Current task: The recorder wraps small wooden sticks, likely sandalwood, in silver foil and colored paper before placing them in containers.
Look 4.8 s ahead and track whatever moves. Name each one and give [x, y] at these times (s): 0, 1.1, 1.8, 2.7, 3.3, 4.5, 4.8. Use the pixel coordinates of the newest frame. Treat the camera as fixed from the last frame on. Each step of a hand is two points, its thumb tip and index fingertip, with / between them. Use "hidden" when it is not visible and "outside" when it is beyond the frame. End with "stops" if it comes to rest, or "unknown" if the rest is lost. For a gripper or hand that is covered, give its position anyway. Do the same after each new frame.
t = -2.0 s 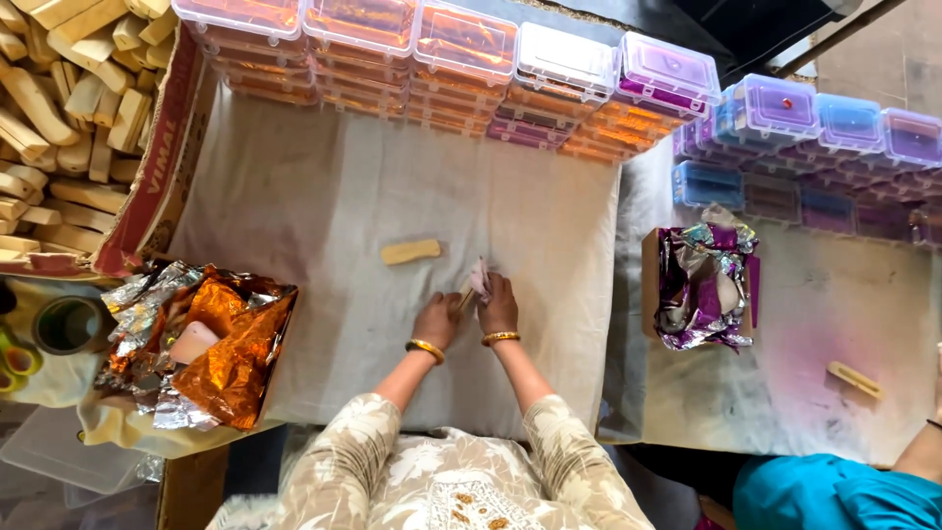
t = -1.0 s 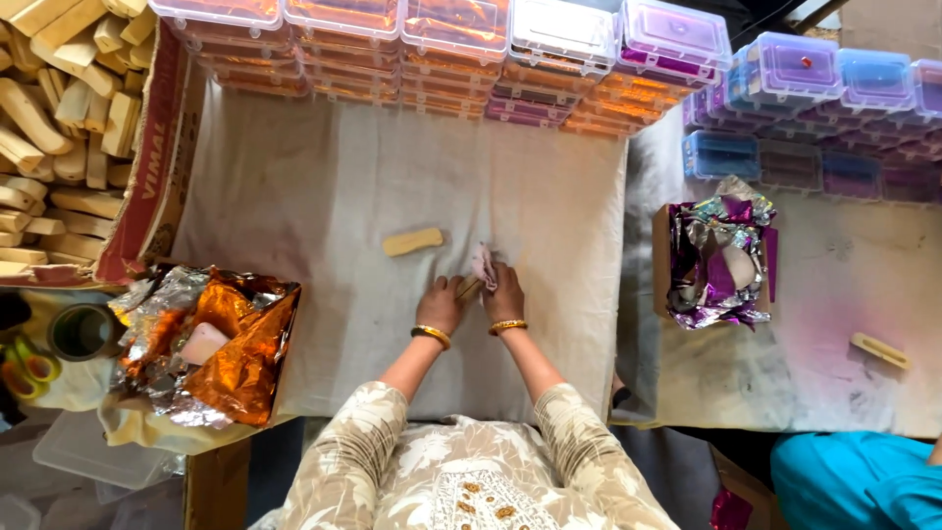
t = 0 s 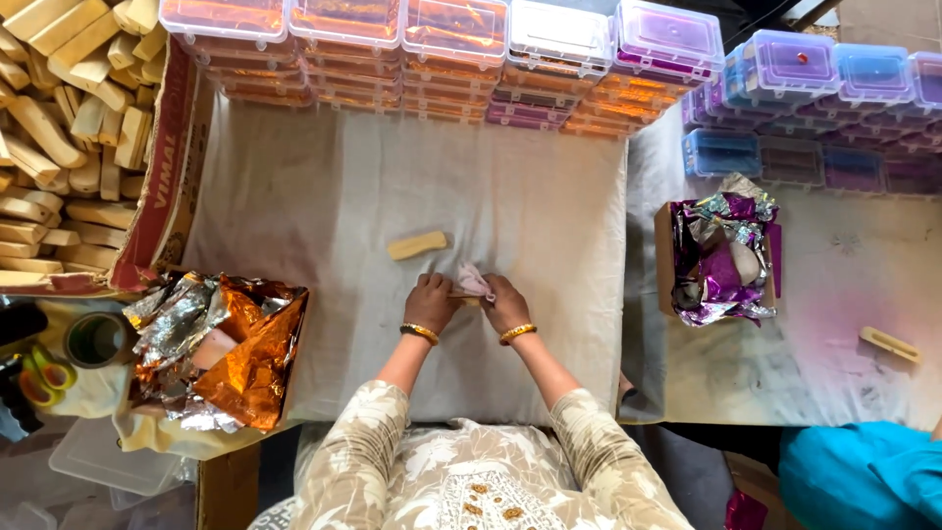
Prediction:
pale pink cloth: [473, 281] [469, 308] [453, 305] [507, 296] [522, 277] [531, 276] [535, 279]
grooved wooden stick: [465, 299] [457, 299] hidden [473, 300] [484, 303] stops
flat curved wooden stick: [418, 244] [418, 244] [418, 244] [418, 244] [418, 244] [389, 272] [390, 282]
left hand: [462, 305]/[452, 288] [462, 326]/[453, 276] [447, 304]/[446, 296] [461, 313]/[451, 299] [454, 278]/[446, 261] [391, 287]/[374, 263] [256, 215]/[261, 213]
right hand: [480, 297]/[483, 279] [476, 320]/[480, 302] [467, 308]/[455, 287] [515, 301]/[505, 282] [526, 300]/[531, 267] [537, 292]/[537, 271] [539, 296]/[543, 276]

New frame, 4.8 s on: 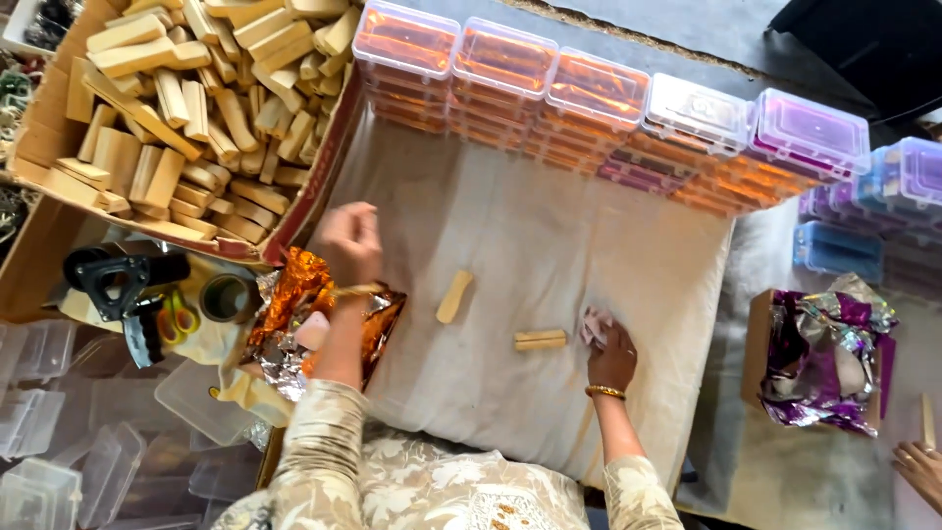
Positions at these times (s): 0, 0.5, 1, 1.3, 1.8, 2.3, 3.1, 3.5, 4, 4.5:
pale pink cloth: [595, 325] [590, 326] [591, 334] [590, 328] [586, 325] [687, 434] [693, 445] [713, 449] [642, 356] [543, 293]
grooved wooden stick: hidden hidden hidden [250, 117] [519, 287] [535, 299] [535, 299] [535, 299] [535, 299] [523, 301]
left hand: [363, 211]/[368, 210] [281, 158]/[268, 143] [290, 134]/[264, 122] [236, 116]/[233, 120] [501, 275]/[497, 288] [491, 360]/[483, 328] [501, 388]/[504, 359] [499, 384]/[502, 356] [512, 328]/[513, 309] [510, 305]/[504, 294]
right hand: [595, 344]/[603, 325] [591, 341]/[609, 317] [590, 346]/[607, 322] [591, 343]/[606, 319] [591, 340]/[599, 316] [666, 430]/[684, 433] [675, 448]/[699, 453] [689, 451]/[720, 457] [646, 361]/[643, 346] [544, 302]/[542, 285]

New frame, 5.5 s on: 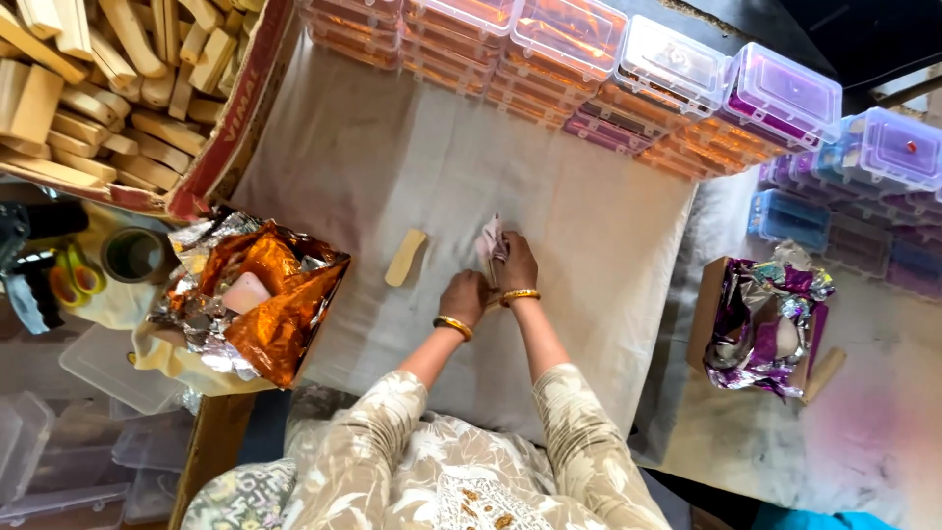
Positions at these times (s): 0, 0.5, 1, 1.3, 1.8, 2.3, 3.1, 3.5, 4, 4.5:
pale pink cloth: [492, 240] [487, 262] [511, 252] [493, 275] [505, 262] [493, 280] [483, 264] [509, 298] [508, 251] [514, 282]
left hand: [484, 287]/[480, 282] [481, 279]/[482, 250] [485, 284]/[486, 255] [486, 284]/[488, 255] [484, 268]/[484, 248] [487, 287]/[483, 246] [481, 290]/[471, 234] [481, 279]/[495, 246] [490, 291]/[487, 281] [488, 295]/[486, 273]
right hand: [498, 254]/[506, 234] [494, 275]/[496, 252] [508, 268]/[518, 252] [496, 287]/[506, 266] [500, 274]/[513, 258] [497, 290]/[504, 270] [493, 270]/[482, 250] [519, 305]/[515, 285] [513, 264]/[518, 239] [515, 301]/[513, 273]

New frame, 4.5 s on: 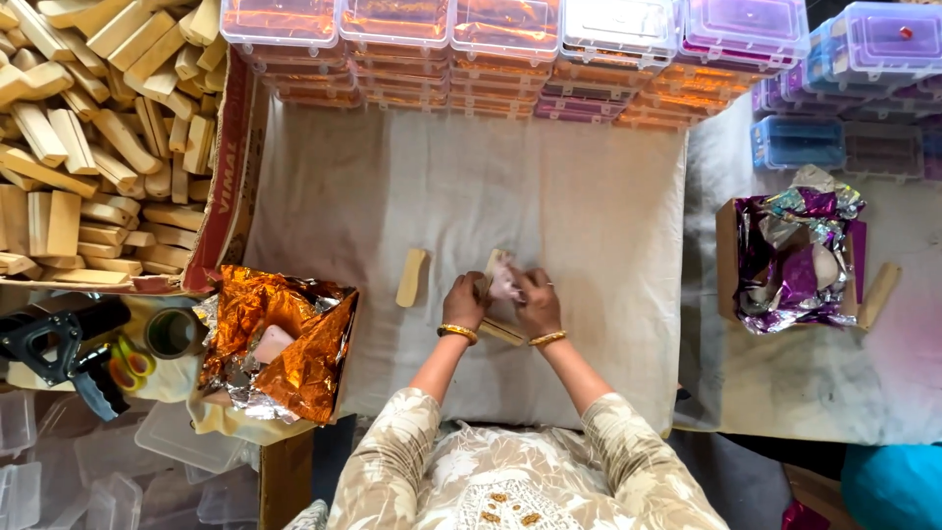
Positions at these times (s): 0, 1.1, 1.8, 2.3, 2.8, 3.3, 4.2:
pale pink cloth: [505, 280] [481, 288] [526, 288] [503, 283] [494, 277] [541, 301] [492, 278]
left hand: [487, 297]/[480, 277] [481, 290]/[475, 286] [493, 282]/[500, 269] [492, 299]/[493, 289] [491, 289]/[489, 280] [496, 287]/[506, 261] [490, 299]/[486, 280]
right hand: [511, 297]/[501, 271] [488, 293]/[475, 270] [531, 302]/[537, 274] [500, 289]/[507, 266] [501, 289]/[499, 268] [549, 317]/[547, 293] [496, 286]/[506, 267]

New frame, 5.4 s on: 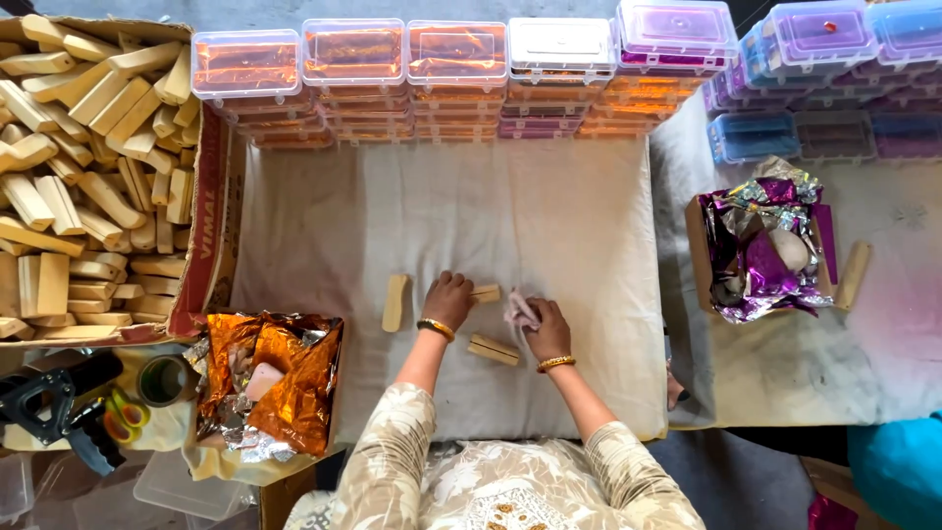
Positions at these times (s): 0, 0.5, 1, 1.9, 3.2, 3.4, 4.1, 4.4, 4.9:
pale pink cloth: [521, 311] [489, 281] [486, 274] [510, 295] [535, 300] [541, 316] [537, 298] [500, 281] [454, 313]
grooved wooden stick: [480, 294] [478, 302] [479, 297] [480, 293] [478, 301] [481, 308] [464, 315] [468, 302] [461, 306]
left hand: [473, 301]/[474, 288] [481, 314]/[474, 283] [479, 317]/[471, 278] [480, 303]/[475, 284] [470, 312]/[472, 286] [471, 301]/[482, 290] [451, 318]/[452, 307] [454, 311]/[460, 302] [446, 317]/[437, 280]
right hand: [523, 321]/[527, 302] [492, 296]/[496, 277] [488, 286]/[491, 265] [514, 310]/[518, 291] [530, 318]/[534, 298] [540, 326]/[542, 306] [539, 313]/[540, 295] [506, 295]/[505, 277] [471, 319]/[460, 299]

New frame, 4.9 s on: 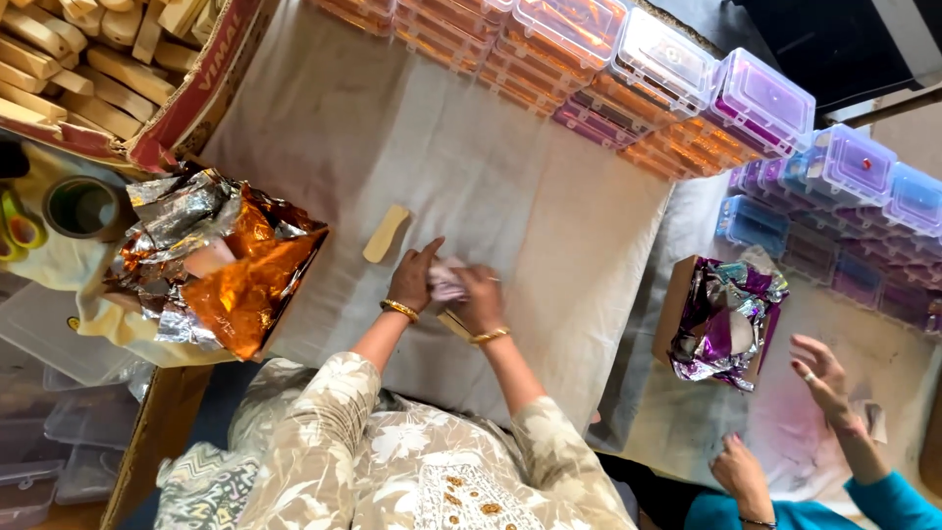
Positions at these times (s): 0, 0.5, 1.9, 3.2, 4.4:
pale pink cloth: [446, 280] [463, 283] [456, 290] [488, 279] [495, 288]
grooved wooden stick: [452, 275] [442, 276] hidden hidden [493, 261]
left hand: [433, 280]/[441, 240] [443, 284]/[445, 265] [442, 290]/[443, 260] [476, 285]/[482, 272] [492, 270]/[495, 251]
right hand: [459, 291]/[458, 269] [467, 288]/[466, 269] [460, 293]/[456, 274] [490, 290]/[508, 267] [500, 295]/[501, 288]

